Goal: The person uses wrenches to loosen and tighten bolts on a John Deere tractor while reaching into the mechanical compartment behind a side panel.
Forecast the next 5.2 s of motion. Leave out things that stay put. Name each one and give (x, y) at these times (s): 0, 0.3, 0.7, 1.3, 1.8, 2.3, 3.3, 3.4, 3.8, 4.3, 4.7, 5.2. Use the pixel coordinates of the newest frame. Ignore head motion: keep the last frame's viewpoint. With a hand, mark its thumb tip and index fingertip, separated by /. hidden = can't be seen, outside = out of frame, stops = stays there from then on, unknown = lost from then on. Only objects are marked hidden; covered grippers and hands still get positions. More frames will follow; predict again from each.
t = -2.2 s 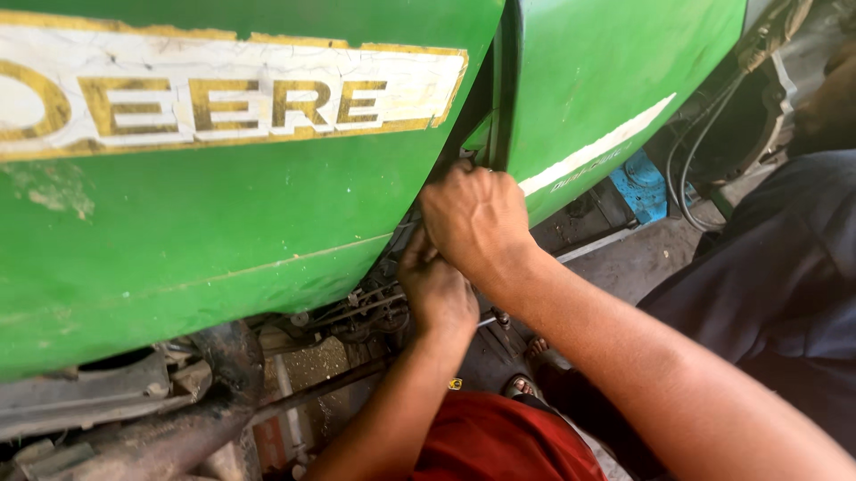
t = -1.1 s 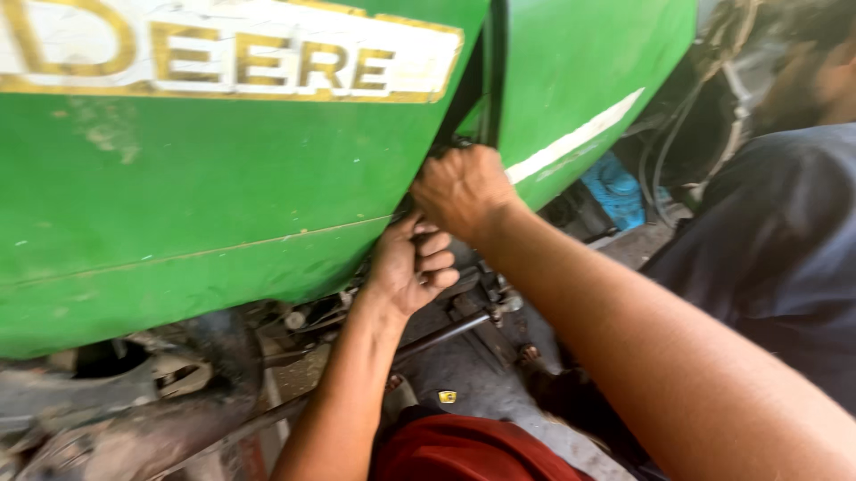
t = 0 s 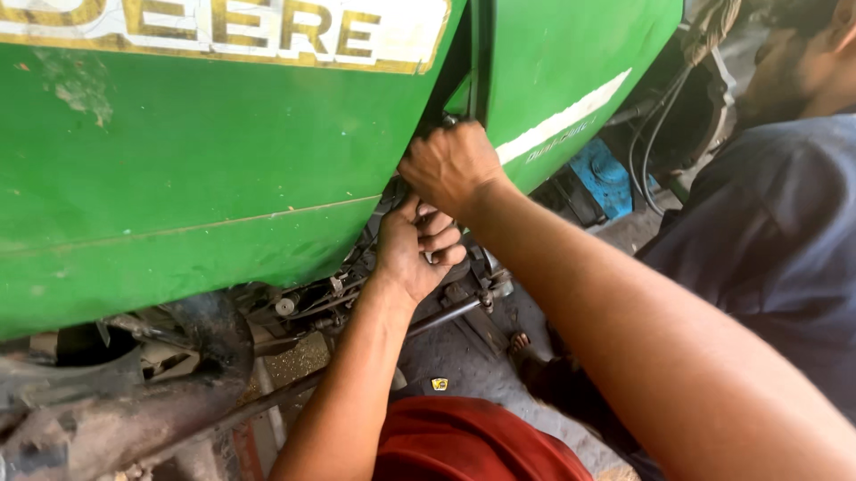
long combination wrench: (427, 251) (422, 250) (396, 251) (409, 236) (412, 212) (427, 223) hidden hidden hidden hidden (403, 291) (451, 257)
short open-end wrench: hidden hidden hidden hidden (465, 244) (522, 276) hidden hidden hidden hidden (470, 313) (512, 353)
left hand: (414, 187)/(419, 216) (415, 184)/(415, 213) (400, 190)/(402, 220) (397, 204)/(407, 214) (407, 196)/(424, 191) (419, 197)/(434, 211) (404, 340)/(395, 341) unknown
right hand: (425, 170)/(444, 175) (425, 160)/(452, 169) (430, 176)/(430, 170) (432, 191)/(439, 186) (471, 234)/(469, 258) (525, 270)/(517, 293) (437, 298)/(439, 289) (428, 288)/(431, 281) unknown

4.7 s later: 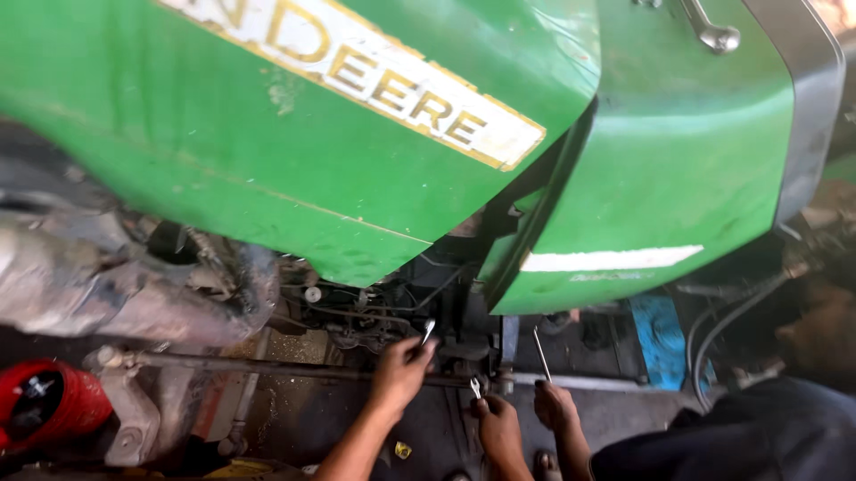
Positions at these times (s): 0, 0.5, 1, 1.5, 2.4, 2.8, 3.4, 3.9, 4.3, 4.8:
long combination wrench: (421, 342) (486, 322) (481, 306) (470, 301) (504, 297) (491, 295) (511, 295) (490, 298) (486, 251) (465, 276)
short open-end wrench: (477, 393) (510, 451) (533, 461) (537, 458) (543, 461) (540, 459) (532, 454) (546, 454) (507, 319) (491, 250)
left hand: (431, 343)/(437, 344) (489, 295)/(511, 297) (483, 284)/(490, 273) (470, 282)/(479, 263) (505, 277)/(511, 262) (487, 272)/(489, 251) (508, 272)/(513, 261) (491, 271)/(498, 255) (479, 291)/(487, 280) (470, 280)/(453, 289)
right hand: (480, 400)/(475, 403) (520, 463)/(506, 465) (540, 470)/(523, 474) (545, 467)/(531, 470) (551, 471)/(535, 473) (550, 471)/(534, 474) (540, 464)/(525, 473) (554, 459)/(538, 466) (515, 326)/(497, 313) (478, 257)/(460, 260)

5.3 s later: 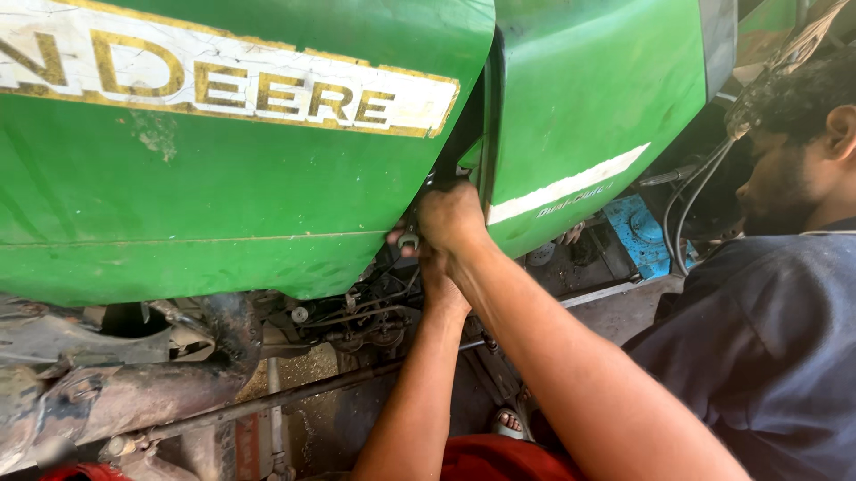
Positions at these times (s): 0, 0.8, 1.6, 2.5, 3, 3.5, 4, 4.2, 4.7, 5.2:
long combination wrench: (412, 235) hidden hidden hidden hidden hidden (431, 244) (425, 245) (434, 240) (456, 235)
short open-end wrench: (435, 195) (443, 193) hidden hidden hidden (427, 218) outside outside (531, 34) (477, 185)
left hand: (456, 220)/(460, 215) (442, 226)/(457, 219) (450, 235)/(456, 223) (439, 223)/(448, 216) (438, 228)/(455, 212) (418, 227)/(418, 246) (420, 225)/(437, 227) (415, 226)/(432, 229) (422, 221)/(437, 222) (437, 219)/(464, 225)
right hand: (424, 195)/(404, 200) (447, 199)/(429, 212) (438, 208)/(440, 190) (425, 208)/(427, 208) (424, 203)/(427, 209) (441, 236)/(430, 248) outside outside outside (505, 200)/(486, 205)

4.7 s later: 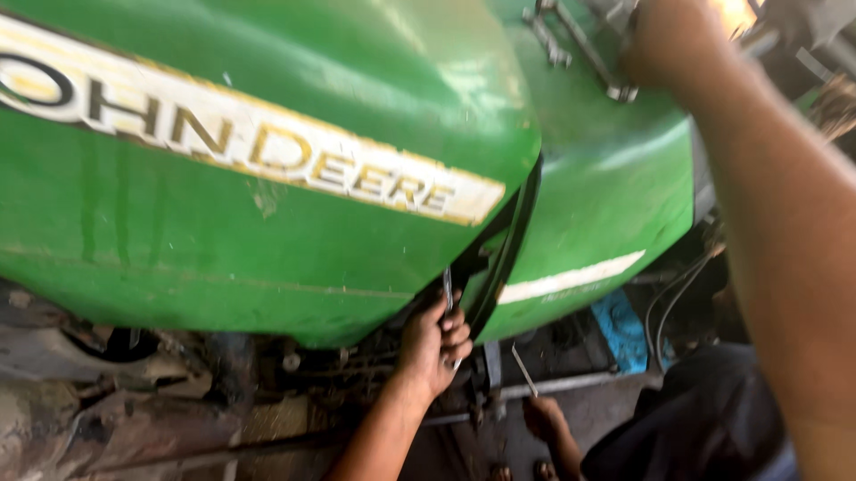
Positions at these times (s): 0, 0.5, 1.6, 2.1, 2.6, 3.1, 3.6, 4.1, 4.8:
long combination wrench: (451, 314) (470, 311) hidden hidden hidden hidden hidden hidden hidden
short open-end wrench: (562, 163) (505, 276) hidden hidden hidden hidden hidden hidden (461, 271)
left hand: (441, 295)/(456, 298) (453, 294)/(478, 303) (473, 316)/(485, 316) (470, 308)/(486, 303) (470, 305)/(485, 305) (464, 300)/(481, 295) (466, 297)/(483, 294) (459, 287)/(483, 284) (449, 274)/(492, 289)
right hand: (635, 54)/(639, 39) (529, 293)/(511, 295) (457, 299)/(463, 275) (464, 297)/(463, 260) (458, 306)/(462, 305) (465, 304)/(469, 287) (451, 289)/(458, 291) (459, 295)/(465, 284) (475, 313)/(480, 272)

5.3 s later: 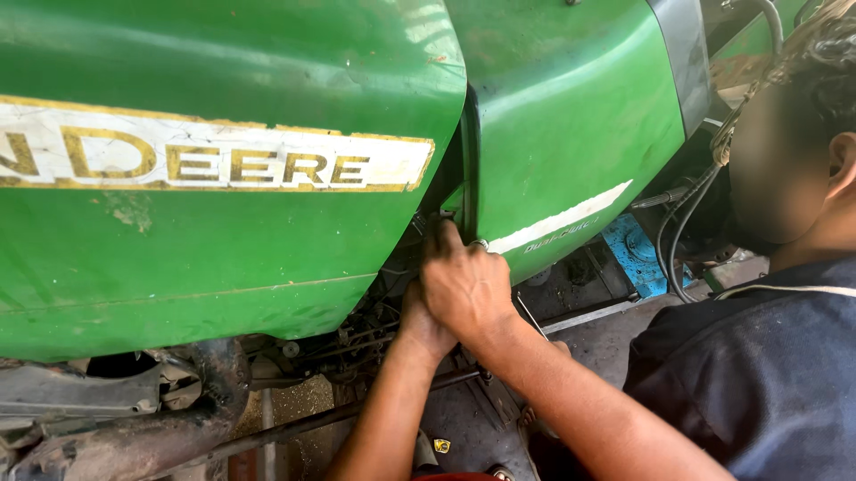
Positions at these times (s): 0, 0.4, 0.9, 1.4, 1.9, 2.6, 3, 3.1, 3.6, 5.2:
long combination wrench: hidden hidden hidden (462, 285) (460, 288) (461, 283) (461, 281) (462, 282) (457, 272) (406, 307)
long offset ring spanner: hidden hidden outside outside (556, 167) (536, 344) (537, 338) (538, 329) (533, 351) (360, 387)
left hand: (440, 255)/(467, 251) (442, 253)/(459, 254) (424, 236)/(461, 234) (423, 225)/(440, 264) (418, 227)/(433, 274) (417, 222)/(433, 267) (418, 224)/(435, 269) (418, 225)/(436, 269) (433, 230)/(461, 255) (439, 229)/(463, 264)
right hand: (441, 267)/(442, 241) (436, 276)/(443, 270) (422, 258)/(422, 228) (504, 123)/(531, 91) outside (542, 353)/(538, 346) (539, 343)/(537, 340) (539, 337)/(540, 332) (532, 361)/(532, 341) (552, 355)/(551, 354)

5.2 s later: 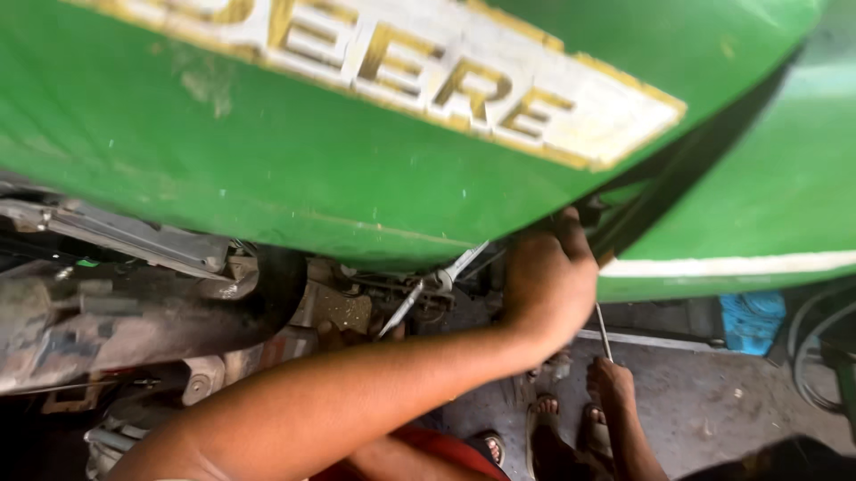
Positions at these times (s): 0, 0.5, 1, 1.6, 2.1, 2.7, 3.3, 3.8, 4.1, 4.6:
long combination wrench: (464, 262) (458, 243) (499, 230) (498, 260) (528, 264) (549, 253) (548, 255) (552, 257) (554, 253) (544, 259)
long offset ring spanner: (393, 321) (405, 323) (426, 327) (468, 401) (568, 386) (589, 381) (595, 373) (607, 373) (610, 371) (596, 363)
left hand: (570, 215)/(579, 265) (574, 226)/(579, 266) (531, 298)/(515, 269) (492, 272)/(494, 268) (539, 264)/(543, 260) (534, 222)/(541, 217) (524, 182)/(521, 187) (524, 183)/(520, 188) (524, 187)/(520, 189) (527, 198)/(523, 206)
right hand: (600, 372)/(600, 371) (385, 367)/(394, 342) (412, 365)/(414, 340) (459, 418)/(458, 419) (565, 335)/(535, 337) (581, 323)/(568, 321) (573, 323)/(556, 324) (580, 324)/(561, 333) (585, 319)/(568, 327) (569, 321)/(558, 337)

